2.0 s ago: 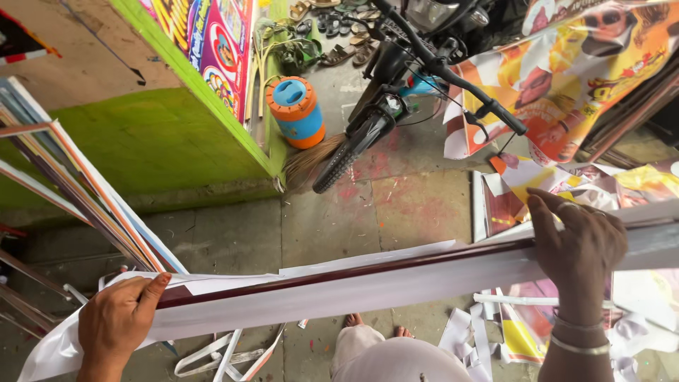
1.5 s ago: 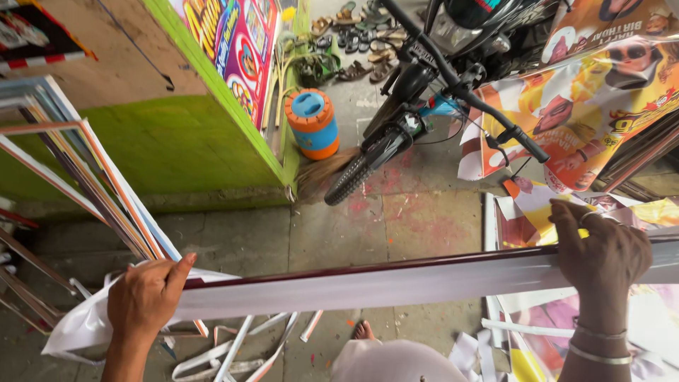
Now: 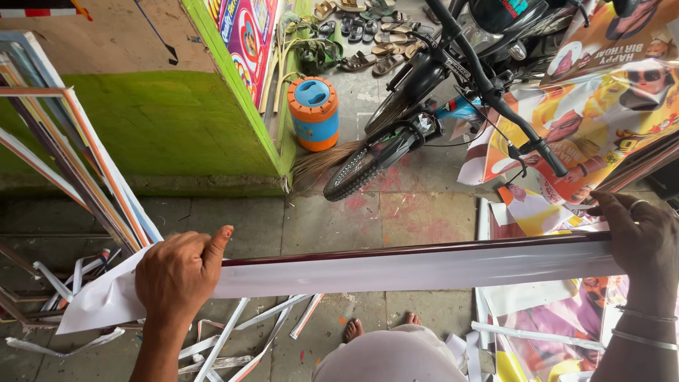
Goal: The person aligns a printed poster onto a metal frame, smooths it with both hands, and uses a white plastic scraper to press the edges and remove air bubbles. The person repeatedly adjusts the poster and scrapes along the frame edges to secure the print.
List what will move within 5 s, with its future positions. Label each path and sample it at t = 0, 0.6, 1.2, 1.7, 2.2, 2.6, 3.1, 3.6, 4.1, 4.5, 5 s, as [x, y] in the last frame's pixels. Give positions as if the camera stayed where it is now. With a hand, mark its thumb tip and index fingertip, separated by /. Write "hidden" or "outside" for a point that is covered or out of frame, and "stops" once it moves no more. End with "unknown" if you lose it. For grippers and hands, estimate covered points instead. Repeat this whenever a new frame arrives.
printed poster with white back: [371, 275] [387, 268] [356, 257] [361, 253] [356, 249] [366, 248] [393, 241] [412, 247] [397, 243] [409, 244] [422, 241]
rectangular metal frame: [398, 251] [407, 244] [368, 233] [367, 247] [363, 245] [374, 243] [402, 237] [412, 245] [401, 243] [414, 241] [437, 238]
small white plastic glue bottle: hidden hidden hidden hidden hidden hidden hidden [453, 297] [448, 238] [467, 233] [567, 227]
left hand: [228, 230]/[206, 264] [208, 221]/[200, 253] [245, 215]/[224, 224] [241, 204]/[222, 204] [223, 199]/[208, 216] [259, 198]/[253, 190] [351, 230]/[365, 208] [363, 232]/[359, 231] [372, 210]/[368, 210] [374, 213]/[361, 216] [373, 212]/[354, 220]
right hand: [604, 196]/[600, 202] [598, 183]/[584, 187] [481, 209]/[469, 197] [495, 197]/[485, 180] [496, 202]/[481, 188] [495, 198]/[479, 185] [465, 264]/[472, 232] [462, 315]/[450, 287] [431, 245]/[446, 227] [448, 236]/[464, 222] [538, 227]/[560, 216]

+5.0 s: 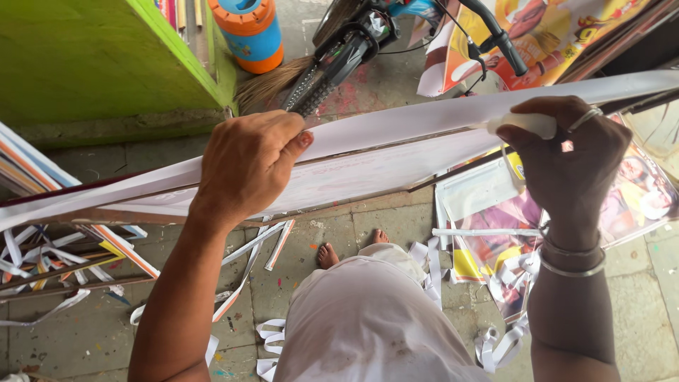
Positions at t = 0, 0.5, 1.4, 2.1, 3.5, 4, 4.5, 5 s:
printed poster with white back: [371, 159] [376, 156] [367, 166] [389, 164] [324, 180] [328, 180] [378, 162] [360, 164]
rectangular metal frame: [387, 154] [392, 152] [385, 151] [392, 150] [333, 175] [334, 151] [377, 155] [364, 152]
small white plastic glue bottle: [525, 125] [556, 123] hidden hidden hidden hidden hidden hidden
left hand: [312, 131]/[292, 144] [313, 131]/[289, 145] [309, 161]/[304, 169] [376, 114]/[352, 136] [275, 188]/[232, 116] [263, 202]/[217, 128] [369, 138]/[360, 108] [342, 133]/[339, 104]
right hand: [495, 129]/[519, 113] [529, 126]/[554, 117] [419, 230]/[461, 179] [414, 146]/[413, 123] [408, 83]/[399, 81] [413, 96]/[413, 95] [380, 111]/[373, 73] [373, 114]/[365, 67]

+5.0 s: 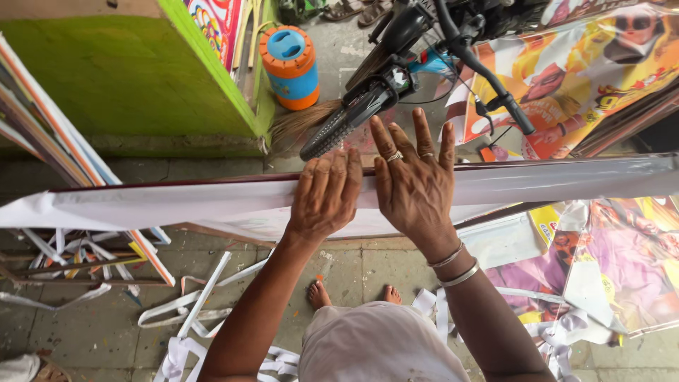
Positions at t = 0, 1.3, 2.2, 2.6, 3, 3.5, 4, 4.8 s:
printed poster with white back: [366, 202] [404, 203] [399, 204] [405, 207] [416, 215] [403, 214] [293, 198] [244, 242]
rectangular metal frame: [371, 191] [405, 195] [405, 196] [411, 197] [422, 205] [412, 200] [293, 198] [245, 246]
left hand: [354, 172]/[353, 147] [382, 185]/[389, 144] [380, 171]/[385, 146] [381, 178]/[386, 151] [379, 196]/[390, 165] [324, 213]/[310, 165] [63, 184]/outside [232, 243]/[234, 236]
right hand: [381, 159]/[378, 118] [433, 157]/[440, 114] [430, 154]/[433, 119] [441, 161]/[448, 127] [612, 168]/[635, 150] [587, 190]/[596, 172] [414, 225]/[422, 190] [387, 265]/[376, 237]

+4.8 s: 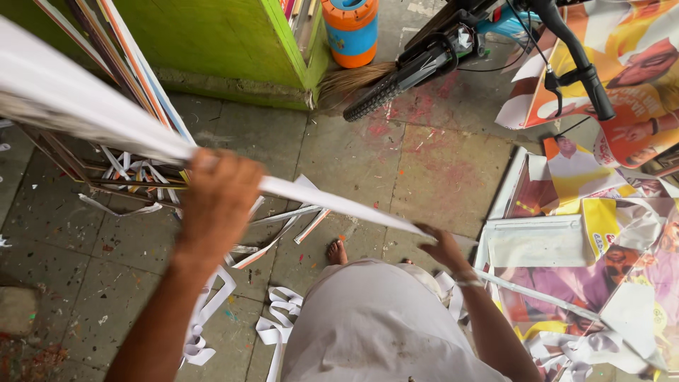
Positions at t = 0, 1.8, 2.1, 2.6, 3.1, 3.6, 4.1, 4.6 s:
printed poster with white back: [265, 185] [439, 157] [322, 178] [234, 183] [235, 183] [226, 167] [230, 139] [211, 151]
rectangular metal frame: [265, 189] [468, 156] [374, 177] [298, 184] [278, 163] [262, 154] [243, 137] [218, 146]
left hand: [250, 181]/[253, 174] [266, 162]/[260, 149] [264, 165]/[251, 142] [187, 126]/[184, 119] [202, 151]/[197, 148] [189, 139]/[187, 135] [183, 121]/[193, 127] [174, 134]/[171, 104]

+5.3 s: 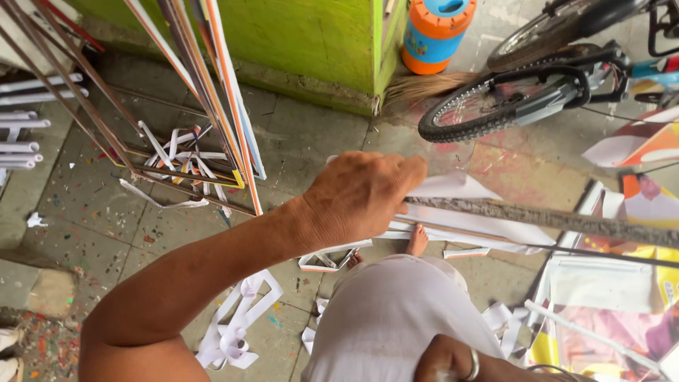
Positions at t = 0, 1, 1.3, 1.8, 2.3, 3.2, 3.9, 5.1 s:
printed poster with white back: [456, 218] [441, 219] [470, 203] [470, 196] [481, 222] [465, 212] [460, 232] [460, 257]
rectangular metal frame: [520, 218] [518, 231] [533, 225] [598, 237] [551, 261] [504, 259] [629, 264] [597, 278]
small white plastic glue bottle: hidden [489, 211] [591, 233] [600, 307] hidden hidden hidden hidden
left hand: [405, 202]/[399, 184] [413, 205]/[416, 172] [412, 210]/[433, 162] [411, 216]/[449, 152] [418, 242]/[463, 198] [388, 233]/[403, 224] [414, 234]/[397, 243] [517, 141]/[465, 163]
right hand: [411, 318]/[420, 293] [465, 213]/[490, 197] [560, 227]/[594, 219] [639, 307]/[623, 287] [540, 198]/[500, 181] [534, 272]/[537, 255] [522, 267]/[523, 263] [501, 224]/[498, 231]

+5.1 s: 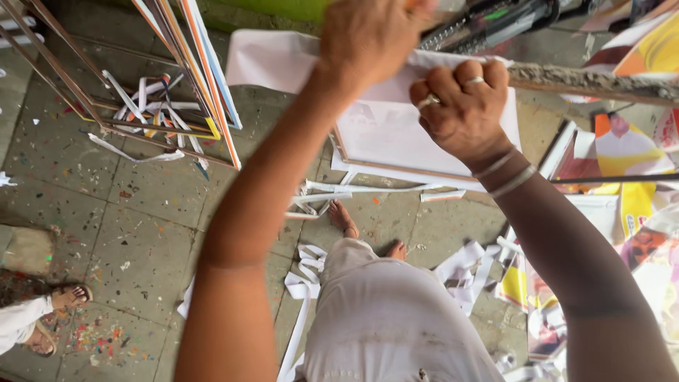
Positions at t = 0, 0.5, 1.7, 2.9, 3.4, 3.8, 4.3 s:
printed poster with white back: [398, 133] [406, 134] [448, 139] [506, 127] [500, 132] [413, 128] [400, 128]
rectangular metal frame: [520, 133] [531, 133] [587, 128] [623, 127] [621, 131] [558, 126] [548, 126]
right hand: [435, 92]/[429, 97] [421, 78]/[415, 78] [412, 79]/[409, 65] [420, 98]/[418, 86] [418, 103]/[412, 85] [426, 94]/[417, 82] [428, 88]/[424, 88]

